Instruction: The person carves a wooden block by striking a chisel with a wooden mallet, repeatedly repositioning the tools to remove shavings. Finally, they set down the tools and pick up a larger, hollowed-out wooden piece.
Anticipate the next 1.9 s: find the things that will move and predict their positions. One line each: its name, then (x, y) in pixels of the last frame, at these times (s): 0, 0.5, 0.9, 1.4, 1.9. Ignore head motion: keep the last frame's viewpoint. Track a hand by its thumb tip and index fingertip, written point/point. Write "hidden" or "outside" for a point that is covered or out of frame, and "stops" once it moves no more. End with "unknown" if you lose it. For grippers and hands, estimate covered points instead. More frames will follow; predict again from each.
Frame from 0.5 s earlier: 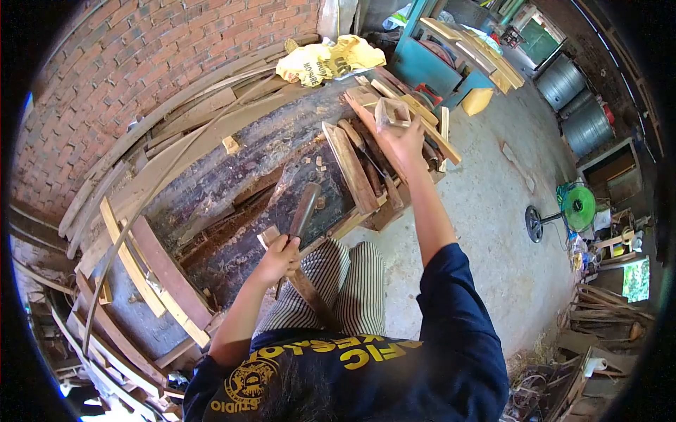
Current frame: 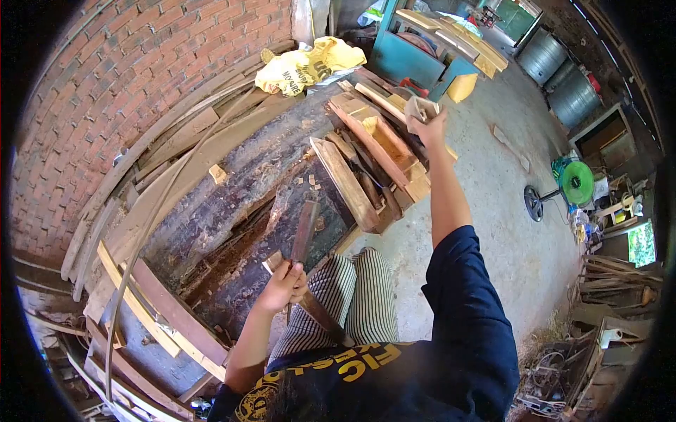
small open wooden box: (420, 113) (419, 129) stops
long hollowed-out wooden piece: (377, 141) (374, 140) (371, 135) (293, 228) (244, 255)
dark metal rasp: (301, 241) (307, 237) (306, 237) (293, 304) (290, 319)
left hand: (299, 264)/(297, 276) (304, 260)/(300, 272) (303, 259)/(302, 271) (291, 330)/(288, 313) (287, 343)/(279, 329)
right hand: (410, 118)/(444, 104) (390, 182)/(414, 149) (404, 166)/(400, 155) (353, 260)/(366, 217) (298, 279)/(307, 241)

